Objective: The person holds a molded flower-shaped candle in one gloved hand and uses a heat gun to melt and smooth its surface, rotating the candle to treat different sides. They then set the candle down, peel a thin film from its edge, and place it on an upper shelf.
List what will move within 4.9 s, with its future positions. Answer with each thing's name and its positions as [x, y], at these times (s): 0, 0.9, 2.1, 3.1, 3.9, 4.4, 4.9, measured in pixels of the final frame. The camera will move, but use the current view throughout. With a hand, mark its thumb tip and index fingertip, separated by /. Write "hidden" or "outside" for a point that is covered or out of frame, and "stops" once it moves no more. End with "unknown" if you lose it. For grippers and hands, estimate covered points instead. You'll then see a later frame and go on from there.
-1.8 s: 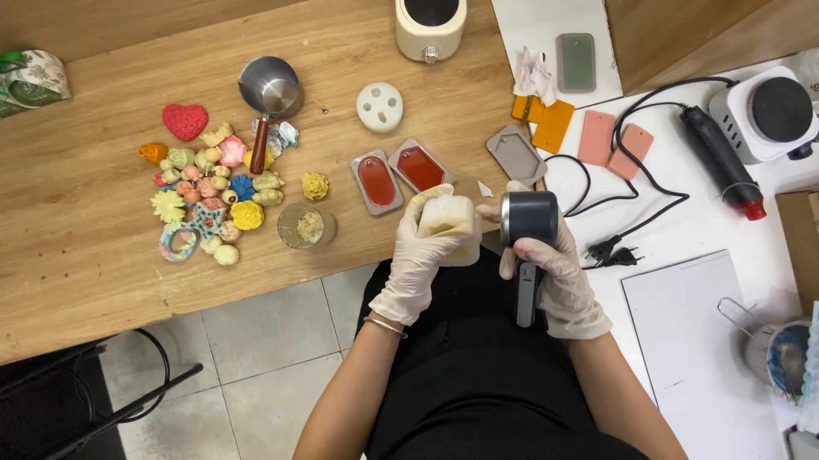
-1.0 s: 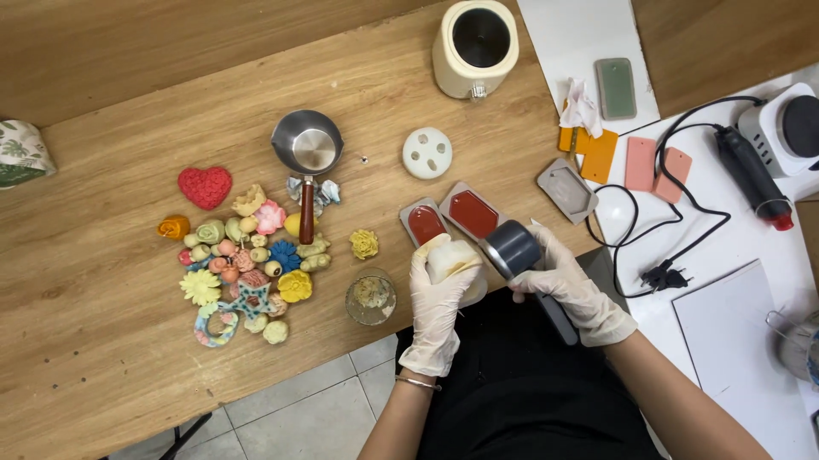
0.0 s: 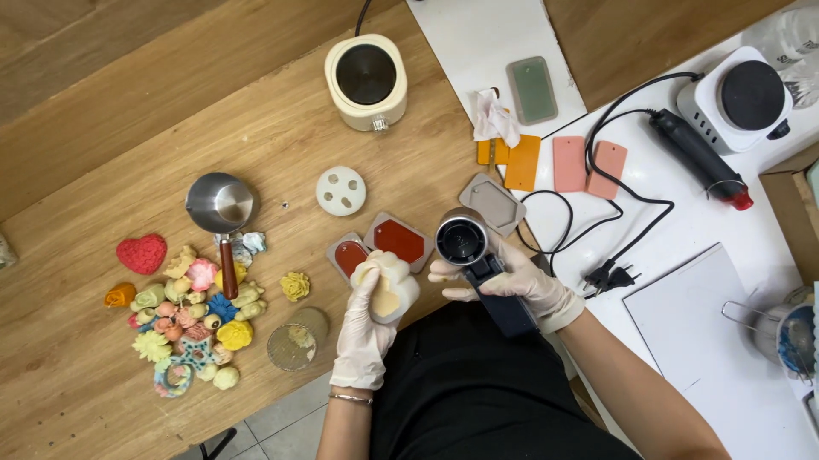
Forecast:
dark handheld fan: [476, 262] [568, 242] [501, 225] [497, 220] [487, 236] [484, 231] [477, 202]
empty gray silicone tag mold: [493, 203] [493, 203] [493, 203] [493, 203] [493, 203] [486, 195] [485, 175]
right hand: [483, 290]/[454, 229] [570, 280]/[549, 227] [505, 237]/[508, 212] [488, 242]/[511, 224] [481, 260]/[503, 231] [478, 249]/[500, 225] [468, 220]/[493, 200]

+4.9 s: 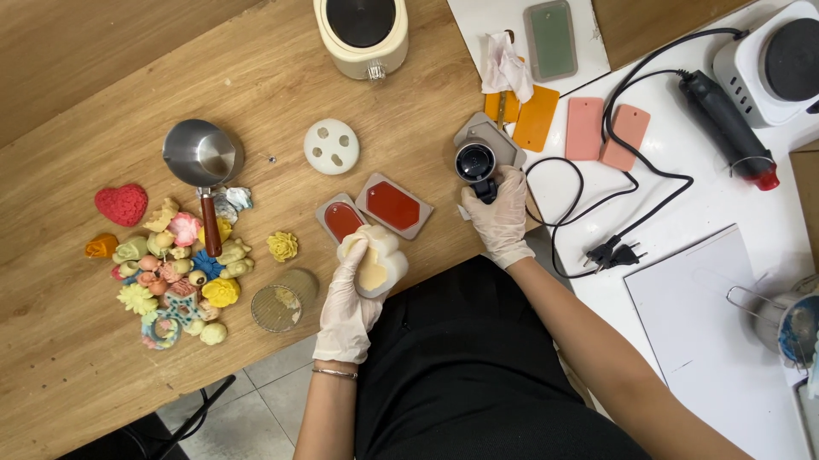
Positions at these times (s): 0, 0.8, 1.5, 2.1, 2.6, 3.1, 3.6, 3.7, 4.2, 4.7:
white flower-shaped silicone candle mold: [376, 261] [374, 261] [378, 263] [376, 263] [376, 262] [377, 261] [359, 263] [344, 277] [266, 363] [316, 288]
dark handheld fan: [477, 170] [498, 164] [511, 142] [504, 140] [502, 140] [500, 161] stops
small white pointed scraper: [462, 212] [462, 212] [462, 212] [462, 212] [462, 212] [463, 217] [405, 220] [374, 235] hidden hidden
glass cup with wax scraps: [283, 302] [283, 302] [283, 302] [283, 302] [283, 302] [283, 302] [283, 302] [283, 302] [280, 316] [351, 236]
empty gray silicone tag mold: [489, 139] [469, 151] stops
left hand: [360, 244]/[364, 234] [359, 244]/[363, 234] [362, 245]/[366, 235] [362, 246]/[366, 237] [361, 245]/[365, 236] [360, 246]/[365, 233] [326, 251]/[350, 227] [305, 267]/[330, 238] [215, 365]/[251, 333] [264, 278]/[306, 224]
right hand: [466, 192]/[495, 170] [480, 187]/[502, 174] [495, 166]/[522, 147] [487, 167]/[529, 132] [486, 167]/[533, 128] [457, 226]/[472, 208] [419, 223]/[415, 205] [392, 231]/[388, 219] [292, 295]/[297, 296] [372, 235]/[371, 238]

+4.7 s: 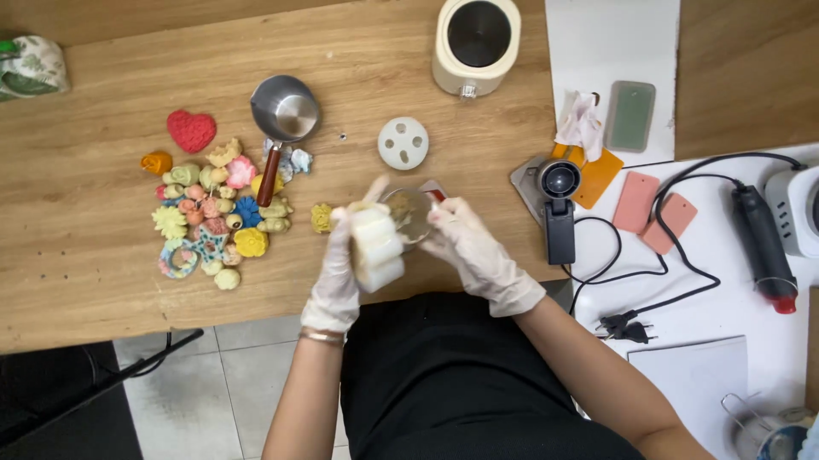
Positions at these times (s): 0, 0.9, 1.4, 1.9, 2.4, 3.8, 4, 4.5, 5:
white flower-shaped silicone candle mold: [375, 247] [486, 187] [476, 182] stops
small white pointed scraper: hidden [543, 185] [507, 180] [509, 180] [504, 179] [500, 182] [503, 180] [511, 165] [499, 169]
glass cup with wax scraps: [408, 215] [505, 155] stops
left hand: [340, 217]/[379, 187] [474, 135]/[491, 146] [466, 142]/[473, 136] [479, 146]/[480, 140] [482, 143]/[483, 141] [490, 146]/[481, 148] [492, 145]/[480, 149] [479, 139]/[472, 145] [474, 139]/[477, 146]
right hand: [432, 217]/[428, 221] [548, 190]/[543, 177] [516, 187]/[510, 177] [516, 184]/[512, 182] [509, 184]/[505, 185] [503, 184]/[505, 188] [508, 182]/[508, 185] [511, 175]/[518, 163] [507, 177]/[508, 169]

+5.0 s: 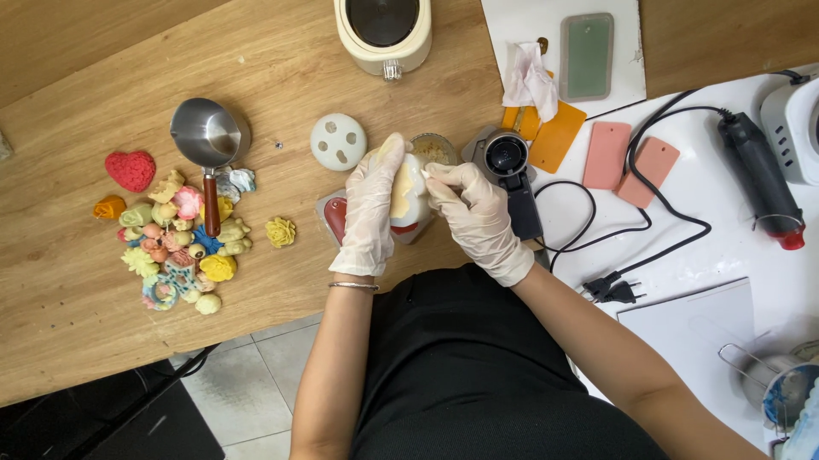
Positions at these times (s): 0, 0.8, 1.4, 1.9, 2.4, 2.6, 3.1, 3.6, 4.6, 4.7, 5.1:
white flower-shaped silicone candle mold: [407, 190] [411, 195] [410, 192] [406, 189] [408, 188] [413, 188] [418, 189] [426, 188] [421, 191] stops
small white pointed scraper: [426, 175] [434, 190] [431, 192] [439, 170] [426, 178] [434, 172] [455, 159] [453, 162] [443, 167] stops
left hand: [396, 144]/[405, 148] [403, 151]/[410, 145] [412, 152]/[408, 142] [397, 143]/[400, 145] [408, 142]/[398, 142] [411, 143]/[400, 143] [403, 145]/[415, 145] [429, 168]/[422, 150] [430, 157]/[420, 150] [432, 154]/[420, 149] [439, 147]/[410, 156]
right hand: [437, 182]/[439, 172] [439, 192]/[438, 190] [439, 190]/[437, 194] [441, 184]/[447, 166] [432, 184]/[440, 175] [440, 178]/[449, 170] [459, 166]/[456, 152] [462, 163]/[452, 153] [453, 164]/[441, 163] [453, 165]/[442, 163] [460, 166]/[447, 167]

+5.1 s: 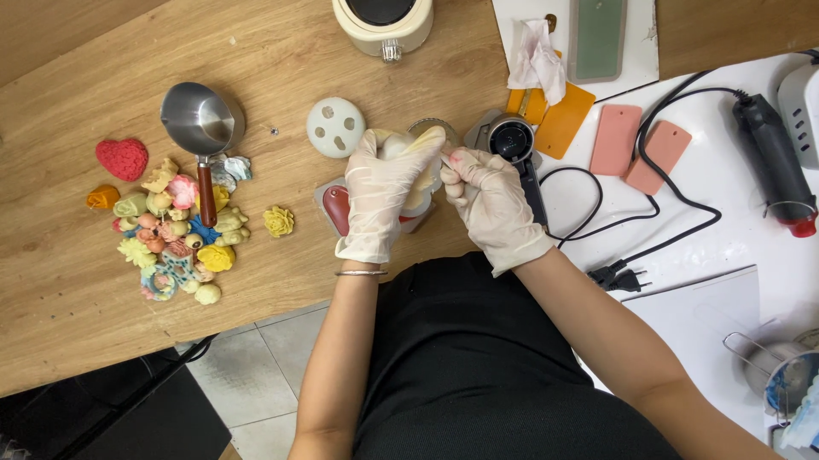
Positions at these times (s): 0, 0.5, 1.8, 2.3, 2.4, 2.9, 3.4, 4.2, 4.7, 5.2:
small white pointed scraper: [445, 158] [457, 148] [447, 161] [451, 158] [455, 147] [444, 172] [446, 168] [441, 188] [441, 185] [441, 167]
left hand: [437, 136]/[407, 144] [428, 147]/[417, 136] [451, 179]/[426, 145] [451, 178]/[424, 143] [451, 177]/[424, 143] [452, 187]/[426, 150] [451, 196]/[427, 156] stops
right hand: [460, 155]/[446, 155] [463, 152]/[465, 134] [454, 153]/[447, 148] [458, 156]/[450, 153] [465, 146]/[456, 140] [455, 179]/[455, 167] [458, 175]/[462, 165] [455, 188]/[460, 181] [456, 183]/[462, 174] [452, 171]/[457, 163]

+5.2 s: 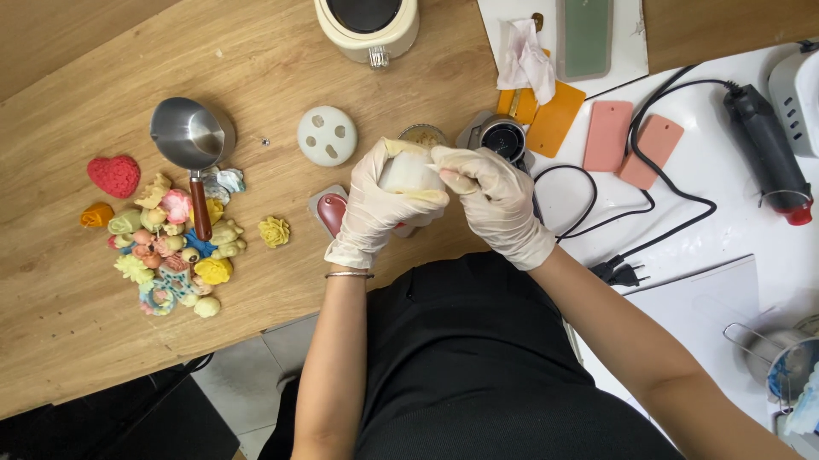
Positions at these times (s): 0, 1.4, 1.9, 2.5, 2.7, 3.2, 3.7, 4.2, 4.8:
white flower-shaped silicone candle mold: [413, 179] [407, 171] [407, 169] [404, 173] [402, 172] [397, 174] [399, 175] [401, 177] [409, 179]
small white pointed scraper: [433, 167] [441, 189] [441, 187] [439, 181] [438, 173] [423, 181] [425, 174] [421, 184] [442, 151]
left hand: [446, 201]/[423, 159] [449, 193]/[401, 144] [450, 193]/[399, 144] [448, 187]/[395, 148] [441, 186]/[393, 147] [399, 172]/[387, 139] [402, 175]/[389, 142] [400, 173]/[394, 144] [402, 168]/[397, 144]
right hand: [444, 171]/[449, 163] [451, 197]/[458, 181] [451, 205]/[453, 186] [452, 199]/[452, 182] [445, 187]/[449, 171] [430, 190]/[441, 181] [429, 188]/[440, 181] [431, 192]/[441, 186] [449, 165]/[456, 157]

